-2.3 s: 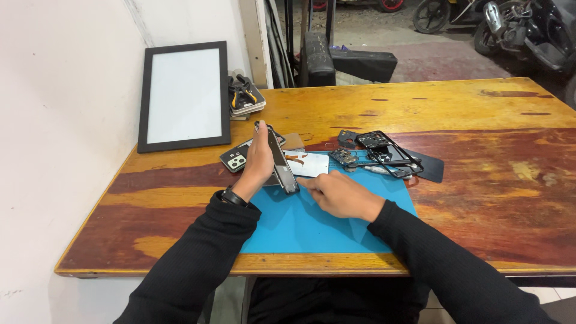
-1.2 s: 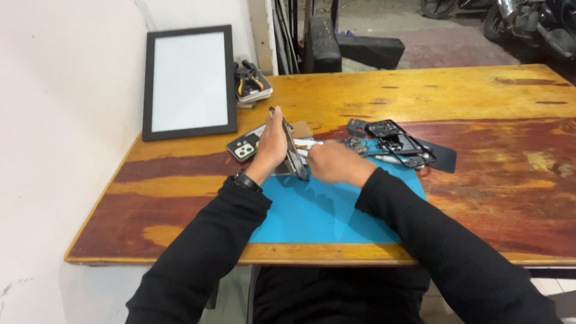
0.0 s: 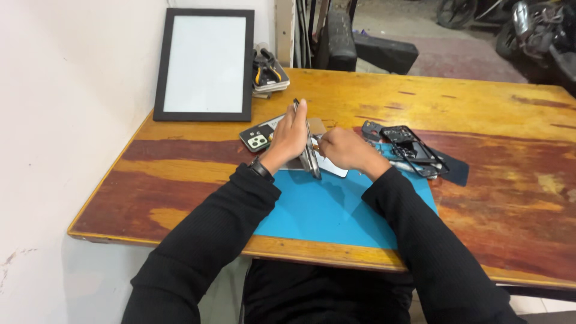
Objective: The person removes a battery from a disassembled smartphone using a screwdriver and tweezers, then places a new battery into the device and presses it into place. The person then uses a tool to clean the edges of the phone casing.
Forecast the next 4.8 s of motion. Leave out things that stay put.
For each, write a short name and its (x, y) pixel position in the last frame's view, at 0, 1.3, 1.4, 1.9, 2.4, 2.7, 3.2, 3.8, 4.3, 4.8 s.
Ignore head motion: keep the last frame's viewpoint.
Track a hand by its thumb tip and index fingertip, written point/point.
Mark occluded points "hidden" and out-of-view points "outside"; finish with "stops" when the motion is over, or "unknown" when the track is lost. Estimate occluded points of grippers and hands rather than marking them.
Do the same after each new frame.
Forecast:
blue screwdriver tool with metal scraper end: (318, 140) (323, 128) (321, 141) (323, 130) (328, 119) (324, 148) (324, 152) (328, 162) (331, 159) (327, 169)
left hand: (301, 103)/(295, 106) (308, 112)/(309, 103) (306, 108)/(306, 100) (312, 106)/(316, 103) (319, 115)/(317, 98) (312, 110)/(311, 96) (316, 111)/(314, 98) (319, 115)/(324, 96) (315, 112)/(322, 97) (321, 116)/(328, 96)
right hand: (322, 143)/(324, 152) (326, 133)/(331, 145) (322, 147)/(328, 155) (323, 128)/(329, 144) (329, 119)/(330, 133) (327, 152)/(334, 163) (330, 159)/(342, 171) (334, 167)/(336, 172) (337, 163)/(330, 158) (341, 173)/(331, 172)

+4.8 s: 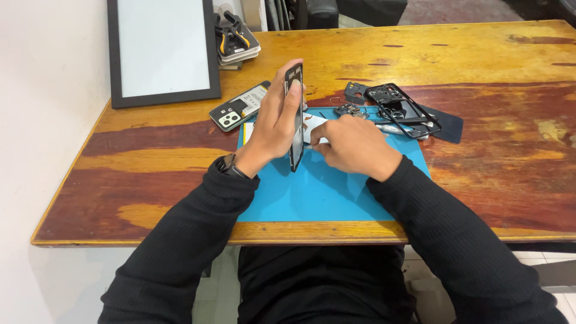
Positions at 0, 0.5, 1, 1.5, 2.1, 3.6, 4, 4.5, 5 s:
black and silver phone frame: (296, 118) (298, 116) (295, 112) (308, 117) (306, 118) (305, 125) (305, 125) (299, 117) (297, 114)
blue screwdriver tool with metal scraper end: (311, 145) (309, 151) (288, 162) (292, 158) (292, 152) (313, 90) (310, 92) (307, 125) (296, 152)
left hand: (295, 85)/(301, 61) (293, 83)/(309, 61) (279, 78)/(310, 91) (285, 99)/(321, 96) (291, 96)/(323, 104) (293, 90)/(315, 105) (293, 96)/(318, 106) (280, 84)/(316, 100) (275, 81)/(310, 95)
right hand: (326, 148)/(316, 147) (322, 152)/(316, 153) (298, 166)/(293, 163) (298, 161)/(295, 158) (296, 155)/(294, 151) (321, 92)/(315, 107) (316, 97)/(311, 107) (299, 128)/(302, 130) (288, 157)/(291, 157)

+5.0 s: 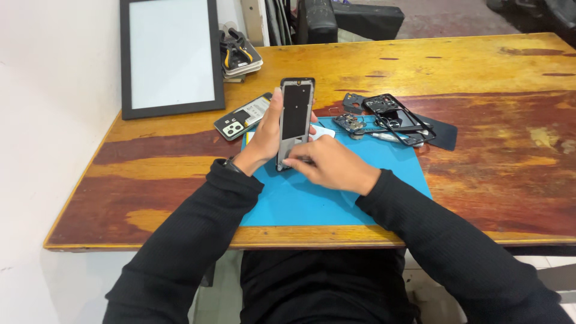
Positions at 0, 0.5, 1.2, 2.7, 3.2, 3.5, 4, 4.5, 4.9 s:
blue screwdriver tool with metal scraper end: (293, 159) (293, 146) (289, 154) (299, 109) (291, 136) (290, 137) (291, 140) (295, 143) (298, 137)
left hand: (273, 93)/(306, 106) (277, 88)/(316, 102) (274, 88)/(315, 98) (286, 99)/(320, 109) (276, 95)/(318, 98) stops
right hand: (286, 164)/(289, 164) (288, 150)/(294, 150) (285, 158)/(291, 161) (303, 115)/(306, 118) (296, 140)/(298, 144) (292, 141)/(298, 143) (289, 144)/(295, 145) (291, 144)/(296, 146) (292, 136)/(299, 140)

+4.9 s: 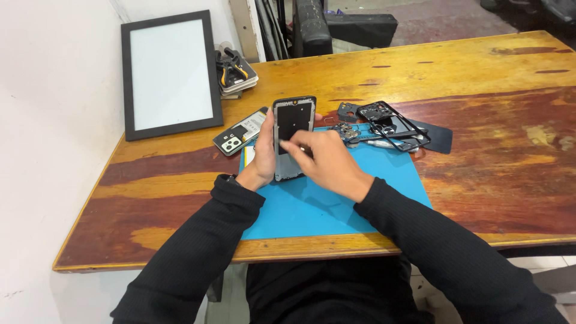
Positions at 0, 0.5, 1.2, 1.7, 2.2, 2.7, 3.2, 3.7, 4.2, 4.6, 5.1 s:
black and silver phone frame: (292, 136) (276, 126) (273, 144) (278, 146) (277, 146) (274, 147) (272, 147) (271, 149) (273, 151) (275, 148) (279, 150)
blue screwdriver tool with metal scraper end: (292, 146) (322, 156) (304, 115) (293, 117) (291, 132) (291, 144) (291, 140) (289, 154) (286, 163) (295, 136) (295, 120)
left hand: (268, 107)/(311, 109) (229, 95)/(296, 99) (247, 94)/(292, 93) (250, 99)/(292, 97) (253, 99)/(294, 97) (249, 100)/(290, 97) (250, 101)/(285, 101) (247, 107)/(280, 106) (248, 107)/(283, 106) (247, 106)/(285, 102) (248, 106)/(287, 101)
right hand: (286, 145)/(294, 149) (313, 126)/(320, 146) (313, 110)/(296, 107) (302, 121)/(287, 110) (290, 138)/(277, 120) (293, 147)/(278, 138) (295, 144)/(281, 137) (290, 156)/(277, 153) (283, 167)/(274, 170) (298, 134)/(282, 134) (304, 123)/(286, 116)

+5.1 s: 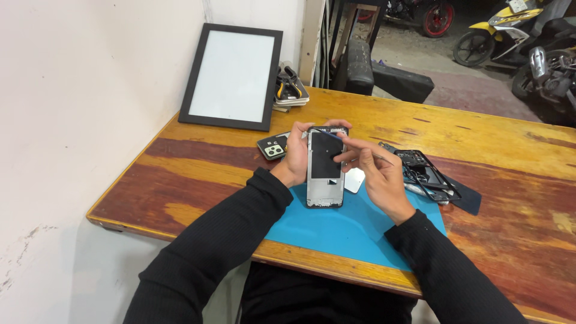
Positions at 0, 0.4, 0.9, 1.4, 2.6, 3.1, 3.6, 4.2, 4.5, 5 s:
blue screwdriver tool with metal scraper end: (353, 144) (354, 143) (355, 144) (354, 143) (339, 176) (346, 168) (340, 167) (331, 181) (328, 190) (328, 194)
right hand: (363, 149)/(344, 138) (365, 148)/(346, 138) (367, 149)/(347, 139) (365, 150)/(347, 139) (340, 174)/(326, 174) (350, 164)/(336, 167) (346, 169)/(333, 167) (332, 183)/(323, 182) (325, 192)/(315, 188) (321, 195)/(317, 196)

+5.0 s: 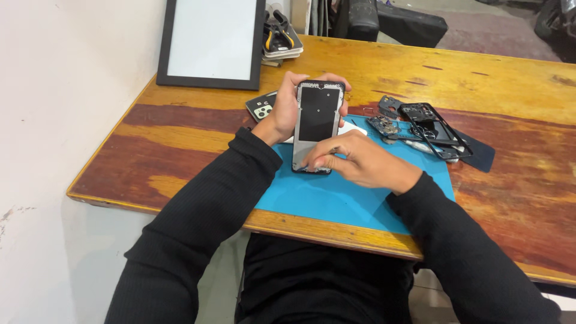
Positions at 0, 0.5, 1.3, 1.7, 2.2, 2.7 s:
black and silver phone frame: (316, 126) (315, 127) (321, 132) (312, 130) (271, 174) (272, 170)
blue screwdriver tool with metal scraper end: (322, 160) (339, 156) (354, 135) (375, 91) (278, 176) (276, 176)
left hand: (305, 72)/(347, 88) (303, 72)/(345, 90) (316, 78)/(341, 96) (299, 83)/(316, 77) (214, 159)/(250, 121) (217, 158)/(252, 121)
right hand: (315, 162)/(310, 164) (329, 157)/(328, 164) (347, 143)/(344, 142) (373, 99)/(371, 82) (298, 192)/(282, 174) (292, 193)/(277, 173)

